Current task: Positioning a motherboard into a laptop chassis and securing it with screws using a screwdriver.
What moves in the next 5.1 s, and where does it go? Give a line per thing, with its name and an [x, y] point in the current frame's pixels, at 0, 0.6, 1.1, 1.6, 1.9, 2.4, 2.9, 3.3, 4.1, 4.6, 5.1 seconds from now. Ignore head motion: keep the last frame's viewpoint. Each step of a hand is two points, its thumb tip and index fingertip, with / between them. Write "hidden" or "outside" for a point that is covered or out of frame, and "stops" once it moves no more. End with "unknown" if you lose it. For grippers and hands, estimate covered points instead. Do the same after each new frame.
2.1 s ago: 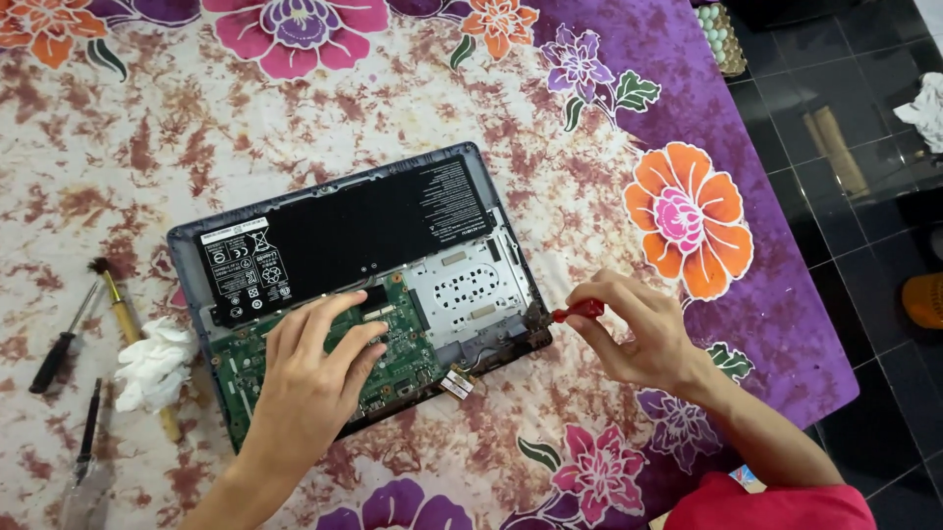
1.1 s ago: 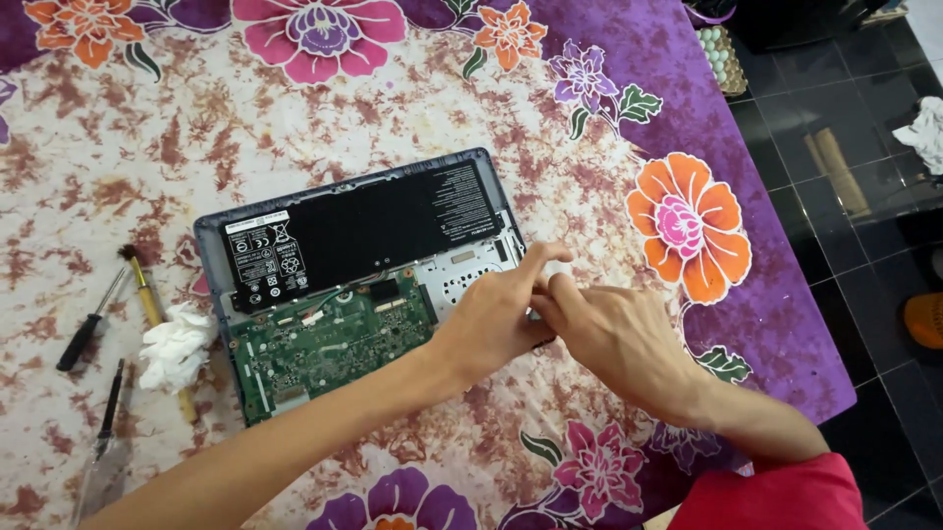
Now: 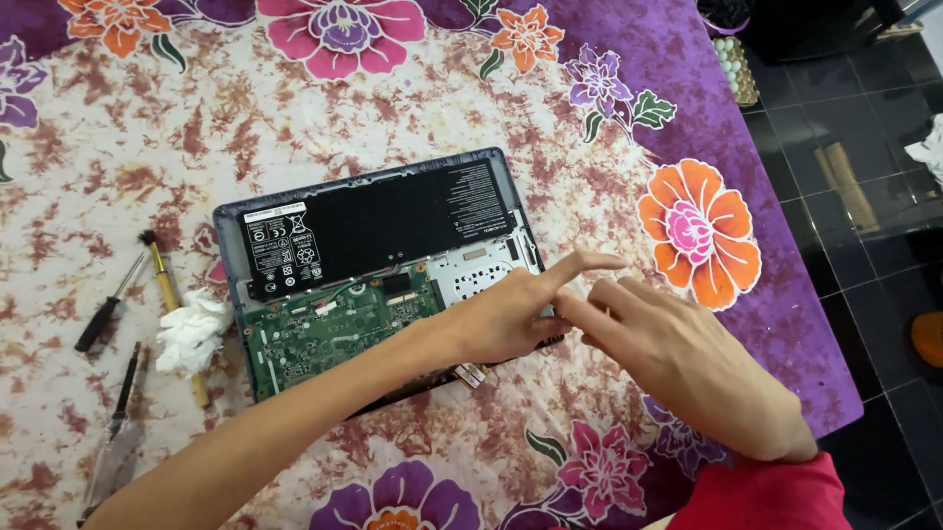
left hand: [564, 327]/[623, 265] [575, 322]/[616, 264] [591, 336]/[614, 286] [593, 331]/[581, 309] [583, 326]/[611, 308] [596, 333]/[608, 305] [595, 333]/[642, 259] [576, 323]/[628, 262] [571, 316]/[616, 262] [570, 315]/[609, 273] [586, 333]/[620, 259]
right hand: [622, 333]/[561, 309] [609, 340]/[567, 299] [577, 342]/[624, 331] [607, 335]/[613, 325] [579, 343]/[594, 312] [576, 328]/[610, 316] [605, 330]/[602, 319] [588, 338]/[577, 310] [616, 329]/[582, 305] [595, 331]/[571, 296] [580, 331]/[616, 333]

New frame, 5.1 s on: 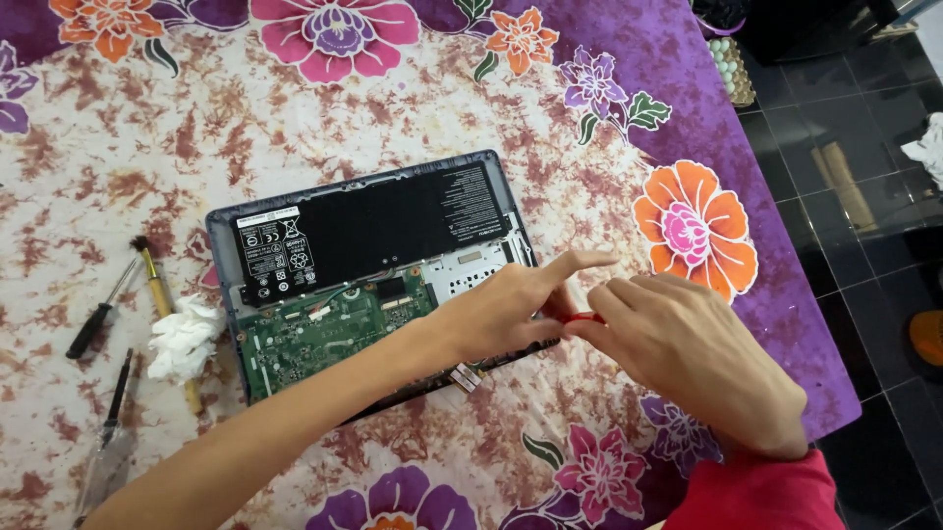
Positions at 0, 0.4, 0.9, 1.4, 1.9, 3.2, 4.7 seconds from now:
left hand: [580, 337]/[614, 262] [574, 349]/[617, 268] [567, 322]/[616, 265] [573, 330]/[604, 287] [576, 334]/[604, 281] [574, 328]/[619, 261] [580, 331]/[625, 277]
right hand: [574, 335]/[610, 336] [580, 335]/[606, 329] [595, 330]/[591, 321] [607, 338]/[575, 306] [581, 339]/[582, 321] [587, 333]/[591, 320] [590, 338]/[603, 327]

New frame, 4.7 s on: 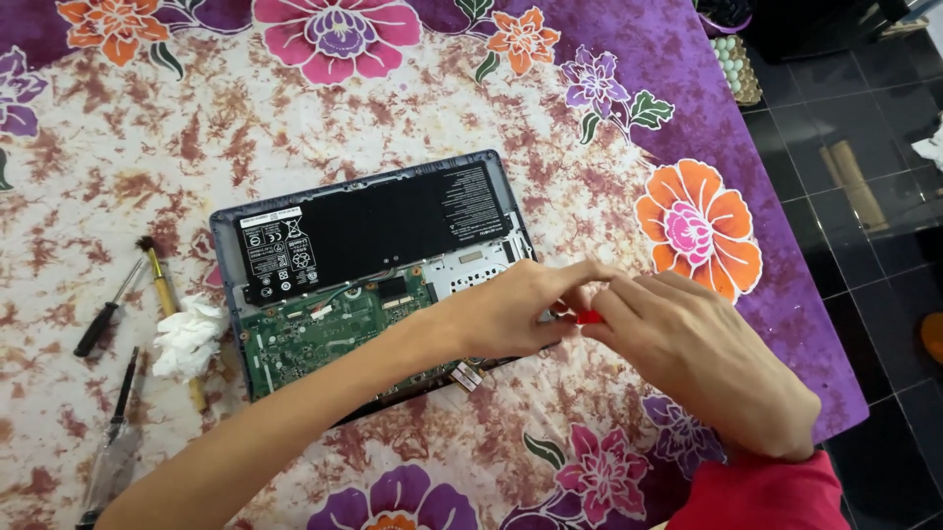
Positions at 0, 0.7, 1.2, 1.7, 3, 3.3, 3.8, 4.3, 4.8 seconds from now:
left hand: [581, 330]/[626, 276] [583, 336]/[608, 298] [582, 335]/[611, 292] [580, 343]/[613, 281] [585, 336]/[607, 284] [570, 328]/[603, 285] [582, 337]/[616, 281] stops
right hand: [590, 337]/[604, 326] [585, 348]/[615, 338] [581, 344]/[608, 330] [574, 343]/[605, 331] [572, 344]/[603, 329] [607, 332]/[576, 300] [579, 344]/[604, 328] [580, 348]/[615, 340] [575, 349]/[613, 340]

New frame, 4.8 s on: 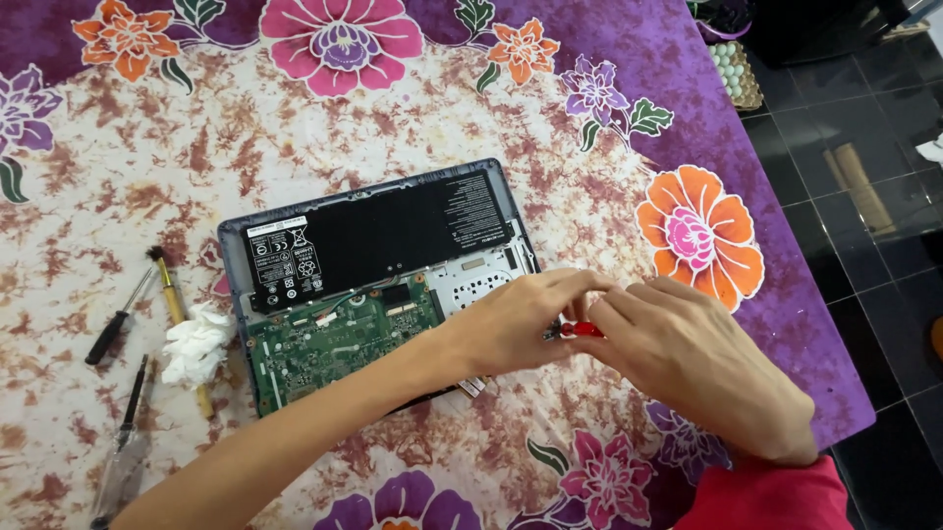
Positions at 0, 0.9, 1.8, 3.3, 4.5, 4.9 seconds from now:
red-handled screwdriver: [582, 328] [575, 327] [584, 330] [604, 337] [590, 355] [585, 368]
left hand: [588, 347]/[617, 292] [577, 334]/[602, 295] [581, 340]/[611, 297] [539, 353]/[540, 341] [528, 341]/[540, 347] [543, 390]/[542, 380]
right hand: [576, 352]/[613, 344] [617, 342]/[576, 321] [577, 350]/[605, 338] [635, 345]/[655, 311] [614, 368]/[620, 342] [607, 382]/[612, 351]

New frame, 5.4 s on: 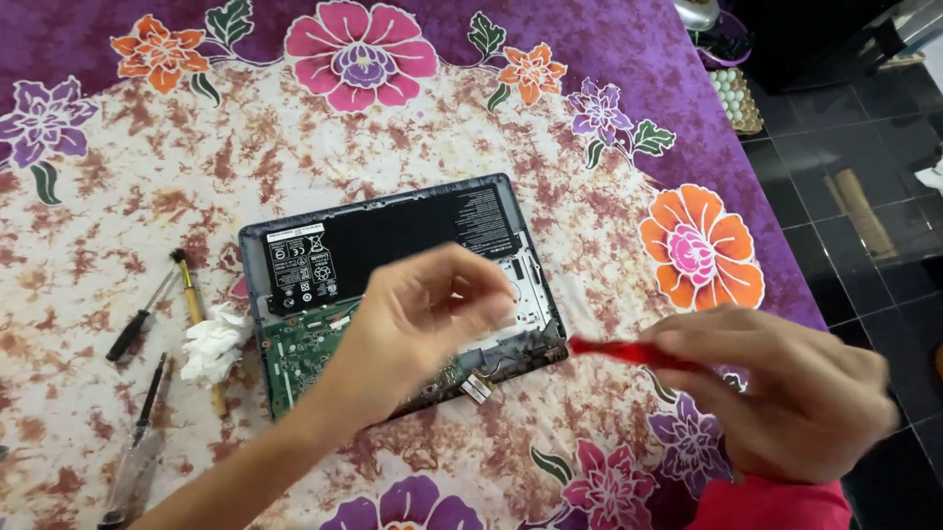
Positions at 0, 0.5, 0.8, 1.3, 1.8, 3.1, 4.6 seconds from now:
red-handled screwdriver: [611, 349] [617, 320] [615, 318] [629, 314] [601, 327] [588, 329] [589, 334]
left hand: [508, 317]/[509, 303] [484, 289]/[495, 272] [485, 286]/[496, 268] [505, 290]/[522, 263] [519, 314]/[527, 292] [529, 328]/[535, 303] [603, 349]/[621, 271]
right hand: [647, 366]/[675, 338] [657, 355]/[708, 330] [654, 348]/[703, 334] [685, 339]/[731, 315] [614, 343]/[611, 331] [595, 340]/[597, 338] [584, 349]/[604, 326]

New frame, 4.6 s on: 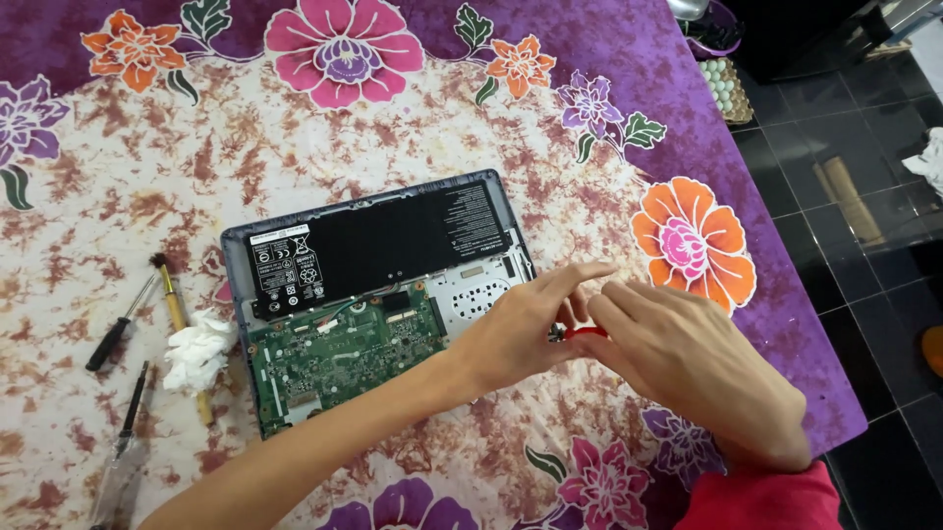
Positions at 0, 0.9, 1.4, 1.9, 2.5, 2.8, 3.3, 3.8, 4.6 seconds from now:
left hand: [598, 348]/[615, 269] [589, 351]/[576, 333] [596, 354]/[604, 306] [595, 344]/[609, 292] [592, 343]/[620, 290] [576, 335]/[599, 288] [580, 337]/[612, 290] [575, 338]/[620, 285] [594, 353]/[618, 289]
right hand: [578, 349]/[598, 324] [572, 351]/[609, 338] [611, 340]/[600, 333] [575, 346]/[627, 338] [588, 343]/[616, 334] [597, 342]/[584, 308] [595, 342]/[617, 339] [612, 342]/[586, 323] [617, 332]/[608, 329]

